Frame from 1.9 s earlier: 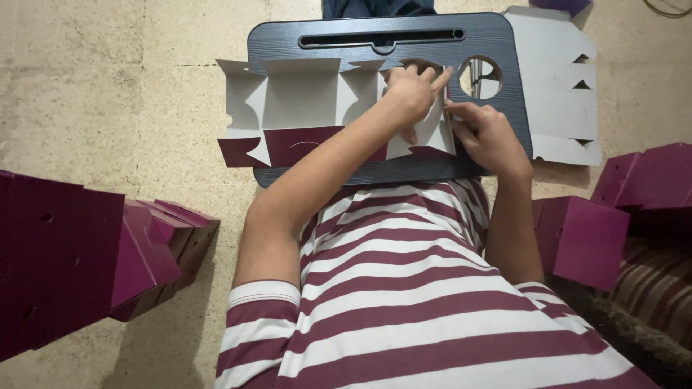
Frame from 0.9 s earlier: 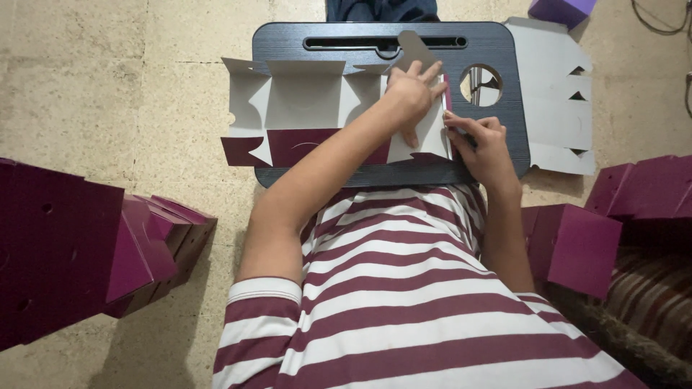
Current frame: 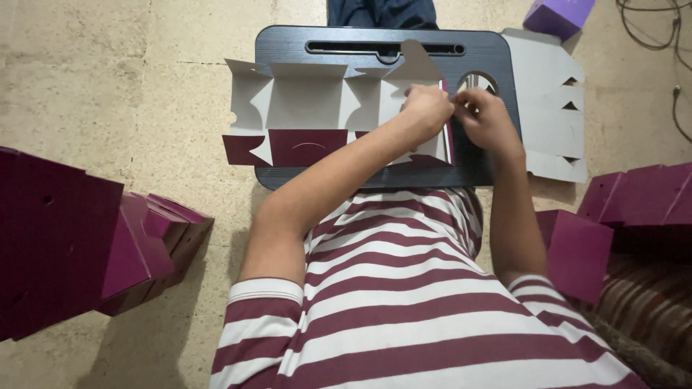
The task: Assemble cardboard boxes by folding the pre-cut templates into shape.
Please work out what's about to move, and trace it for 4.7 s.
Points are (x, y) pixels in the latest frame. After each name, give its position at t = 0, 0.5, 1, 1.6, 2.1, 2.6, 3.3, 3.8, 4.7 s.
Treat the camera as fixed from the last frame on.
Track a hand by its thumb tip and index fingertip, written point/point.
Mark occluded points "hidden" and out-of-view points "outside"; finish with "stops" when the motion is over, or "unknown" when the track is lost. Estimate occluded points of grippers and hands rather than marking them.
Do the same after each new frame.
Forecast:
magenta cardboard box template with white inside: (339, 110) (338, 115) (338, 118) (340, 118) (340, 116) (340, 116) (352, 116) (374, 114) (426, 70)
left hand: (439, 118)/(436, 117) (431, 118)/(433, 120) (435, 120)/(439, 114) (439, 118)/(437, 114) (439, 118)/(436, 110) (429, 127)/(441, 107) (459, 119)/(439, 102) (372, 147)/(356, 156) (371, 55)/(372, 49)
right hand: (453, 106)/(451, 104) (442, 91)/(446, 91) (442, 79)/(444, 81) (454, 96)/(447, 95) (458, 120)/(450, 120) (457, 145)/(449, 151) (466, 132)/(477, 119) (489, 122)/(482, 113) (470, 207)/(459, 196)

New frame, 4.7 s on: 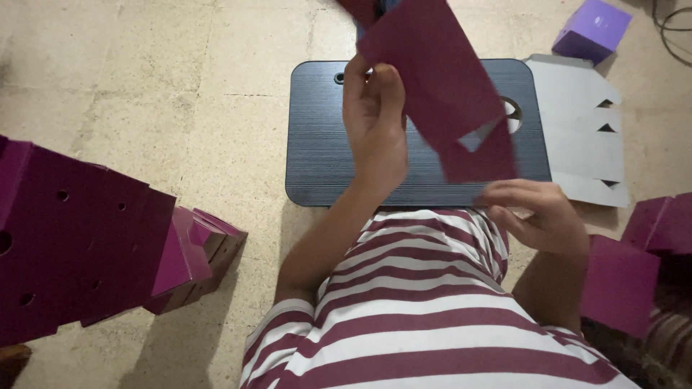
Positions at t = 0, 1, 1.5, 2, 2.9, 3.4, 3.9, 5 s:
magenta cardboard box template with white inside: (438, 81) (420, 138) (404, 133) (409, 133) (413, 127) (401, 108) (401, 112) (392, 118)
left hand: (388, 70)/(389, 65) (400, 144)/(373, 115) (398, 146)/(369, 121) (410, 151)/(380, 125) (416, 137)/(399, 99) (427, 172)/(432, 130) (417, 162)/(422, 154) (418, 153)/(419, 152)
right hand: (490, 213)/(480, 203) (553, 153)/(542, 164) (507, 155)/(498, 161) (487, 160)/(479, 167) (470, 176)/(512, 138) (501, 144)/(491, 130) (445, 162)/(446, 151) (439, 165)/(442, 155)

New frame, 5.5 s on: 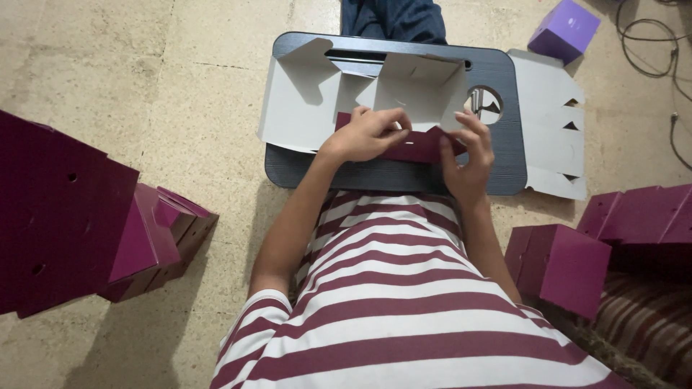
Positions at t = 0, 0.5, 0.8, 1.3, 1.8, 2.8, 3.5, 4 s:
magenta cardboard box template with white inside: (384, 103) (378, 96) (379, 93) (379, 90) (375, 89) (414, 50) (464, 26) (505, 83)
left hand: (406, 132)/(409, 133) (408, 141)/(408, 136) (415, 142)/(416, 133) (411, 165)/(427, 129) (432, 165)/(444, 124) (454, 231)/(463, 208) (388, 156)/(382, 68) (390, 74)/(390, 66)
right hand: (444, 136)/(449, 132) (421, 146)/(421, 130) (456, 50)/(472, 14) (419, 74)/(411, 33) (409, 47)/outside outside (545, 7)/(533, 18) (528, 123)/(550, 81)

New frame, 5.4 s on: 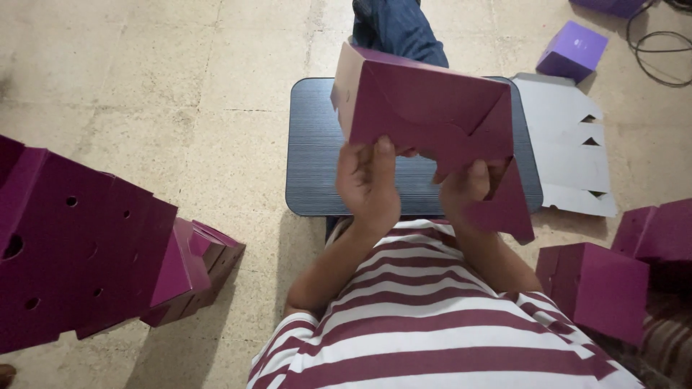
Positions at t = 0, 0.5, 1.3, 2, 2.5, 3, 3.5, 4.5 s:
magenta cardboard box template with white inside: (432, 121) (435, 111) (484, 112) (491, 112) (448, 82) (429, 82) (446, 85) (439, 81)
left hand: (383, 145)/(385, 130) (403, 149)/(396, 129) (402, 198)/(357, 167) (422, 189)/(362, 170) (399, 150)/(333, 112) (387, 148)/(329, 111) (372, 141)/(334, 109) (396, 145)/(352, 118)
right hand: (472, 147)/(459, 149) (465, 131)/(450, 133) (514, 88)/(494, 101) (544, 79)/(507, 81) (430, 243)/(405, 230) (416, 169)/(427, 134) (471, 164)/(463, 171) (431, 147)/(439, 138)

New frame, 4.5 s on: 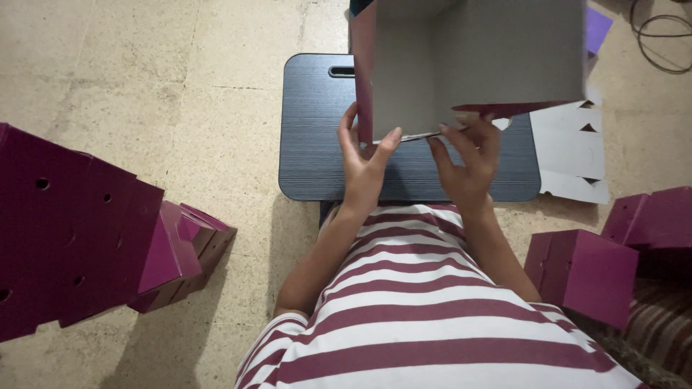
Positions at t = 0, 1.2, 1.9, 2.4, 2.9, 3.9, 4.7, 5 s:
magenta cardboard box template with white inside: (443, 65) (408, 131) (408, 130) (413, 129) stops
left hand: (396, 133)/(350, 102) (356, 131)/(318, 101) (367, 105)/(358, 71) (362, 109)/(359, 74) (364, 112)/(363, 82) (365, 101)/(367, 86) (361, 110)/(364, 95) (362, 112)/(364, 97)
right hand: (432, 135)/(441, 126) (464, 128)/(445, 140) (467, 108)/(469, 110) (481, 100)/(486, 102) (489, 103)/(493, 106) (484, 112)/(489, 112) stops

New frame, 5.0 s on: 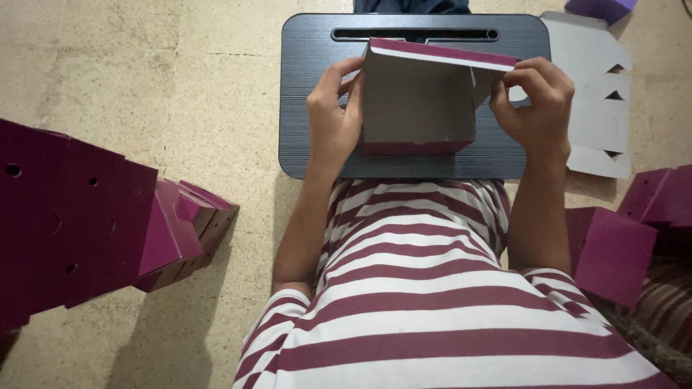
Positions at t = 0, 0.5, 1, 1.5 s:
left hand: (362, 78)/(364, 61) (363, 76)/(366, 57) (366, 78)/(365, 60) (366, 110)/(370, 75)
right hand: (495, 81)/(503, 78) (496, 83)/(504, 80) (493, 83)/(501, 80) (489, 97)/(489, 88)

